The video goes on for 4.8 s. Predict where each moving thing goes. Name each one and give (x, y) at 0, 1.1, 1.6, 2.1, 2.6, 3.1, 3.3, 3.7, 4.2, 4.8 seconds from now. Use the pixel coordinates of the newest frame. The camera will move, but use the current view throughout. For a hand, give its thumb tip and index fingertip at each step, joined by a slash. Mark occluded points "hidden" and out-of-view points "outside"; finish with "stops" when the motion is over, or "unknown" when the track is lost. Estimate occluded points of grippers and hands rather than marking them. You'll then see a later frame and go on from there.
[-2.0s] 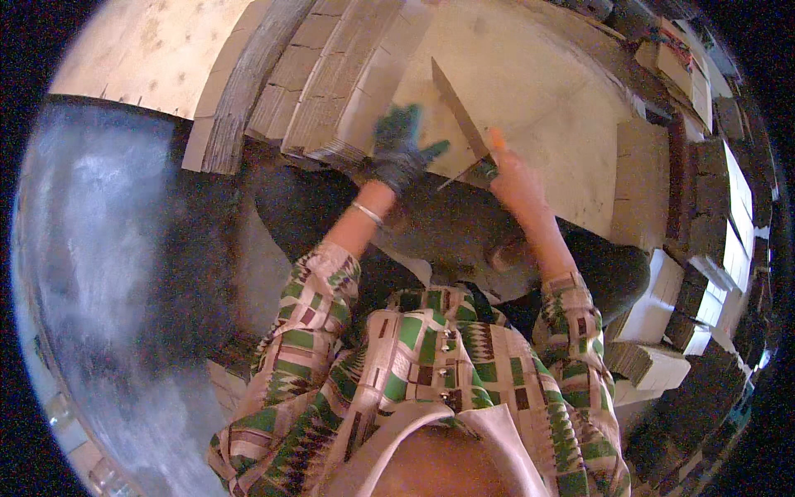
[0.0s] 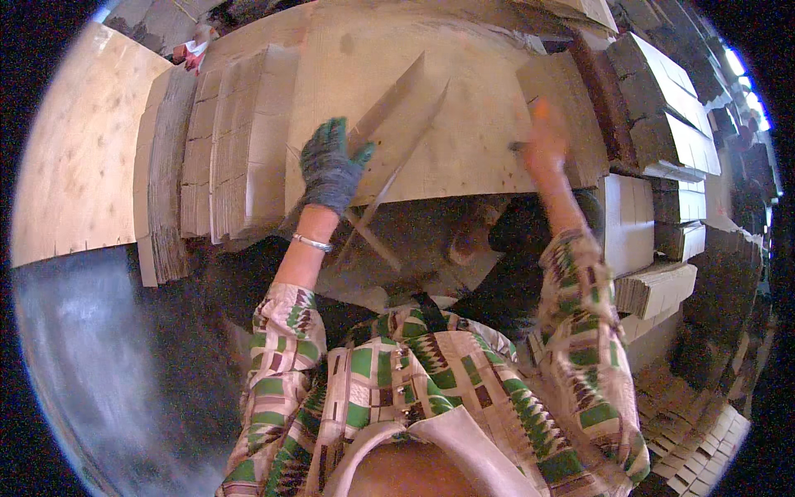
short slotted cardboard strip: (348, 217) (332, 236) (331, 229) (328, 227) (339, 208) (344, 194) (344, 194) (336, 194) hidden hidden
long slotted cardboard strip: (391, 180) (386, 184) (388, 187) (388, 187) (383, 182) (388, 173) (392, 174) (382, 180) (373, 175) (137, 194)
long slotted cardboard strip: (354, 139) (328, 151) (334, 153) (332, 150) (332, 150) (332, 150) (332, 150) (328, 152) hidden hidden
short slotted cardboard strip: (556, 114) (396, 99) (394, 115) (394, 122) (394, 122) (394, 122) (394, 122) (394, 122) hidden hidden
short slotted cardboard strip: hidden (544, 118) (544, 118) (544, 118) (516, 67) (372, 127) (375, 128) (369, 147) hidden hidden
left hand: (368, 148)/(340, 124) (370, 119)/(358, 118) (358, 129)/(356, 133) (367, 134)/(347, 121) (377, 197)/(368, 190) (385, 188)/(379, 190) (386, 191)/(386, 191) (379, 184)/(370, 181) (383, 172)/(374, 162) (155, 179)/(137, 174)
right hand: (525, 142)/(528, 107) (445, 153)/(432, 110) (440, 155)/(422, 114) (492, 145)/(496, 103) (535, 122)/(540, 87) (425, 179)/(403, 130) (426, 185)/(407, 136) (413, 183)/(392, 145) (386, 153)/(384, 153) (427, 186)/(425, 182)

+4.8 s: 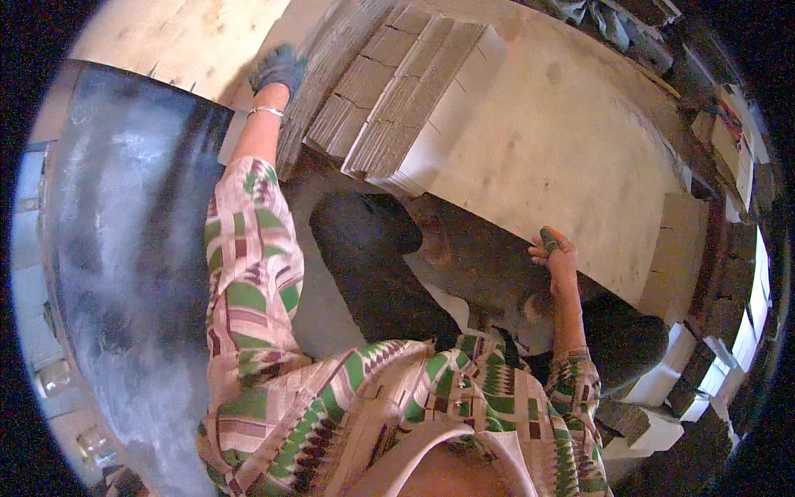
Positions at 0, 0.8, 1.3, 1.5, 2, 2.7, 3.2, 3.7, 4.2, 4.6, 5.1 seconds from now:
long slotted cardboard strip: (276, 62) (299, 28) stops
short slotted cardboard strip: (674, 255) (689, 243) (542, 158) (533, 159) (535, 155) (511, 172) (519, 207) (474, 215) (457, 200) (458, 194) (458, 194)
long slotted cardboard strip: hidden (430, 72) (565, 180) (565, 177) (583, 182) (571, 199) (576, 209) (520, 202) (511, 188) (521, 189) (524, 193)
long slotted cardboard strip: hidden hidden hidden hidden (430, 55) (527, 148) (538, 154) (515, 150) (494, 148) stops
short slotted cardboard strip: hidden hidden (679, 249) (679, 249) (679, 249) (679, 249) (679, 249) (679, 249) (682, 225) (693, 213) (607, 144)
left hand: (300, 60)/(283, 45) (415, 122)/(409, 111) (507, 198)/(508, 188) (513, 195)/(505, 164) (408, 103)/(399, 92) (478, 164)/(476, 159) (522, 155)/(504, 127) (483, 156)/(475, 133) (546, 185)/(540, 165) (539, 181)/(534, 177) (544, 183)/(536, 184)
right hand: (544, 232)/(542, 225) (681, 274)/(690, 260) (549, 211)/(554, 163) (544, 219)/(548, 172) (545, 188)/(547, 144) (525, 208)/(522, 164) (564, 220)/(567, 181) (558, 220)/(571, 181) (678, 263)/(685, 264) (677, 255)/(693, 240) (598, 210)/(610, 163)

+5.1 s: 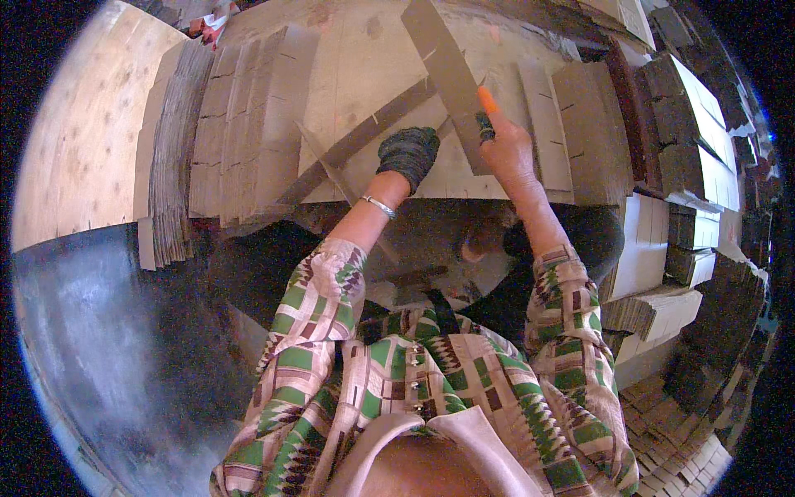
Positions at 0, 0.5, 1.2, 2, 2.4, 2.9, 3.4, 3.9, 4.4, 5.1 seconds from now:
short slotted cardboard strip: (348, 193) (348, 193) (348, 193) (348, 193) (348, 193) (355, 192) (367, 176) (367, 176) (367, 176) (358, 183)
short slotted cardboard strip: (452, 81) (447, 98) (442, 104) (443, 105) (443, 110) (451, 111) stops
short slotted cardboard strip: (591, 130) (591, 130) (591, 130) (591, 130) (591, 130) (599, 113) (412, 107) (406, 115) (406, 123) (402, 133)
left hand: (432, 140)/(427, 143) (422, 105)/(411, 100) (401, 105)/(392, 104) (433, 148)/(429, 151) (439, 150)/(428, 151) (397, 183)/(390, 174) (405, 173)/(401, 173) (407, 175)/(406, 174) (407, 175)/(404, 174) (367, 125)/(359, 128)
right hand: (492, 138)/(480, 91) (475, 143)/(471, 105) (468, 134)/(459, 104) (465, 122)/(455, 93) (481, 147)/(469, 106) (613, 145)/(621, 134) (461, 160)/(450, 109) (450, 157)/(433, 113) (447, 164)/(428, 118) (443, 174)/(426, 131)

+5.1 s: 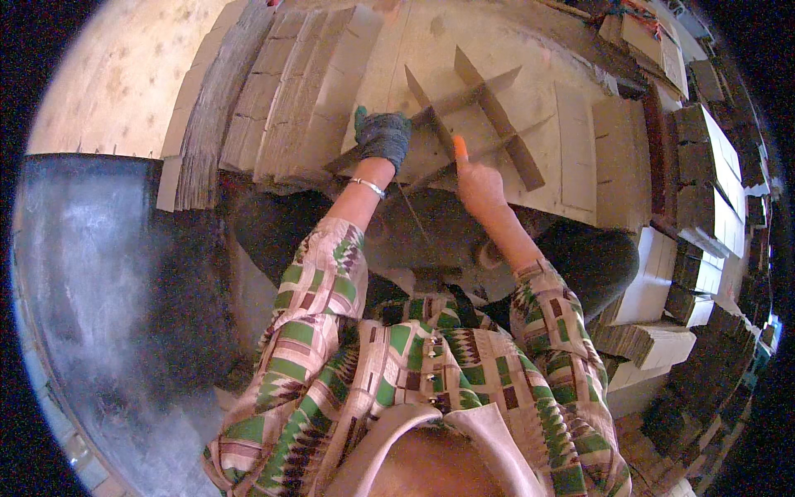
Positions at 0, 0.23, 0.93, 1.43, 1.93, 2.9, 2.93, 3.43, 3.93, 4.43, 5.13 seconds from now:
long slotted cardboard strip: (452, 168) (452, 168) (323, 69) (208, 102) (210, 82) stops
long slotted cardboard strip: (420, 119) (438, 115) hidden hidden hidden hidden hidden hidden hidden hidden hidden
short slotted cardboard strip: (576, 149) (576, 149) (576, 149) (541, 150) (487, 151) (435, 133) (434, 133) (438, 144) (428, 126) (431, 152) (450, 180)
short slotted cardboard strip: (445, 134) (457, 144) hidden hidden hidden hidden hidden hidden hidden hidden hidden
long slotted cardboard strip: hidden hidden hidden hidden (322, 100) (471, 139) (471, 142) (487, 143) (484, 152) (494, 170) (509, 171)
long slotted cardboard strip: hidden hidden hidden hidden hidden hidden hidden hidden (356, 93) (450, 119) (454, 123)
left hand: (410, 120)/(401, 122) (405, 113)/(370, 96) (314, 84)/(317, 89) (240, 108)/(216, 100) (333, 143)/(321, 129) (430, 175)/(435, 161) (431, 175)/(435, 161) (413, 154)/(382, 123) (350, 128)/(344, 120) (414, 150)/(411, 144) (441, 133)/(428, 119)
right hand: (475, 182)/(468, 137) (521, 180)/(527, 135) (559, 187)/(575, 172) (542, 210)/(553, 181) (533, 211)/(522, 182) (491, 185)/(480, 139) (491, 184)/(480, 139) (489, 183)/(483, 140) (473, 154)/(460, 111) (467, 183)/(450, 145) (505, 185)/(496, 164)

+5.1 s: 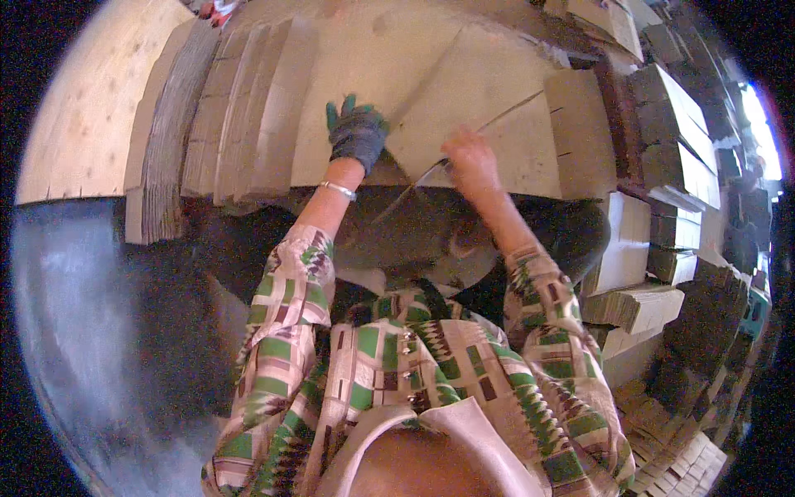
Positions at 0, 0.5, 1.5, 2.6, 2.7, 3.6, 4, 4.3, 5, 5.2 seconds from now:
short slotted cardboard strip: (397, 168) (363, 197) (333, 179) (333, 179) (333, 179) (333, 179) (333, 179) (343, 184) (358, 161) (358, 161)
long slotted cardboard strip: (457, 149) (411, 159) (409, 152) (419, 154) (419, 154) (419, 154) (419, 154) (408, 161) (415, 151) (415, 149)
long slotted cardboard strip: (397, 112) (376, 125) (362, 120) (362, 129) (361, 129) (361, 129) (374, 115) stops
short slotted cardboard strip: (579, 130) (579, 130) (448, 75) (449, 84) (447, 83) (440, 98) (453, 101) stops
short slotted cardboard strip: hidden hidden (570, 126) (570, 126) (570, 126) (570, 126) (570, 126) (590, 73) (417, 96) (410, 101)
left hand: (384, 124)/(369, 112) (392, 133)/(373, 106) (428, 133)/(420, 136) (392, 103)/(388, 106) (391, 103)/(388, 106) (393, 102)/(388, 107) (410, 130)/(391, 103) (391, 179)/(383, 175) (417, 154)/(407, 157) (415, 153)/(406, 156)
right hand: (457, 166)/(445, 146) (557, 146)/(564, 126) (476, 135)/(477, 87) (476, 161)/(470, 107) (475, 161)/(470, 107) (463, 157)/(450, 115) (564, 148)/(578, 124) (588, 136)/(599, 116) (458, 176)/(452, 121) (452, 171)/(444, 118)

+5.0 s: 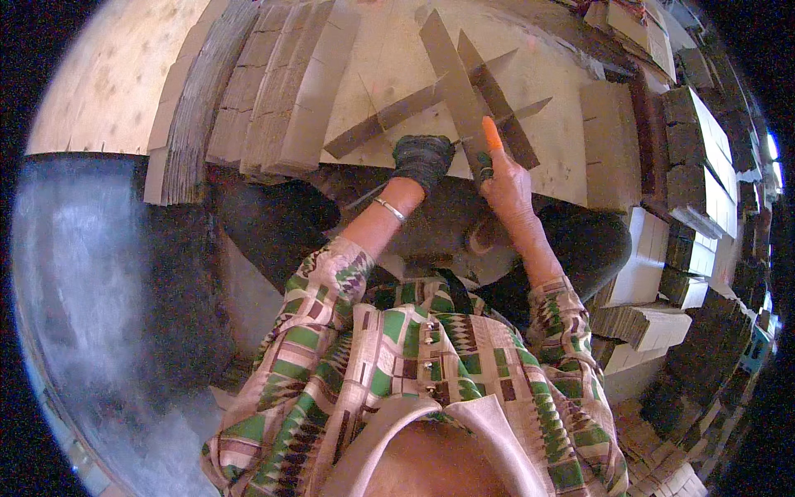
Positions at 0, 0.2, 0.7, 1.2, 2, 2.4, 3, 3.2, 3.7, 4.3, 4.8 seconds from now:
short slotted cardboard strip: (394, 149) (394, 149) (394, 149) (393, 167) hidden hidden hidden hidden hidden hidden hidden
long slotted cardboard strip: (450, 147) (450, 144) (449, 143) (449, 151) (148, 97) (162, 112) stops
short slotted cardboard strip: (457, 93) (450, 97) (447, 98) (447, 131) hidden hidden hidden hidden hidden hidden hidden
short slotted cardboard strip: (610, 143) (610, 143) (610, 143) (610, 143) (610, 143) (610, 143) (596, 119) (449, 84) (420, 120) (419, 109) (406, 111)
long slotted cardboard strip: hidden hidden hidden hidden hidden hidden (300, 70) (363, 84) (474, 121) (491, 127) (473, 139)
left hand: (451, 150)/(440, 151) (449, 148)/(440, 151) (449, 148)/(439, 152) (399, 106)/(367, 89) (166, 75)/(160, 65) (266, 103)/(226, 83) (306, 110)/(297, 104) (346, 112)/(341, 110) (437, 155)/(430, 147) (315, 119)/(294, 106) (306, 113)/(295, 113)
right hand: (490, 175)/(490, 120) (484, 170)/(482, 117) (476, 170)/(472, 119) (517, 161)/(533, 120) (474, 171)/(472, 160) (558, 162)/(581, 136) (605, 155)/(613, 135) (507, 139)/(511, 101) (454, 166)/(446, 124) (453, 141)/(443, 102) (450, 152)/(439, 109)

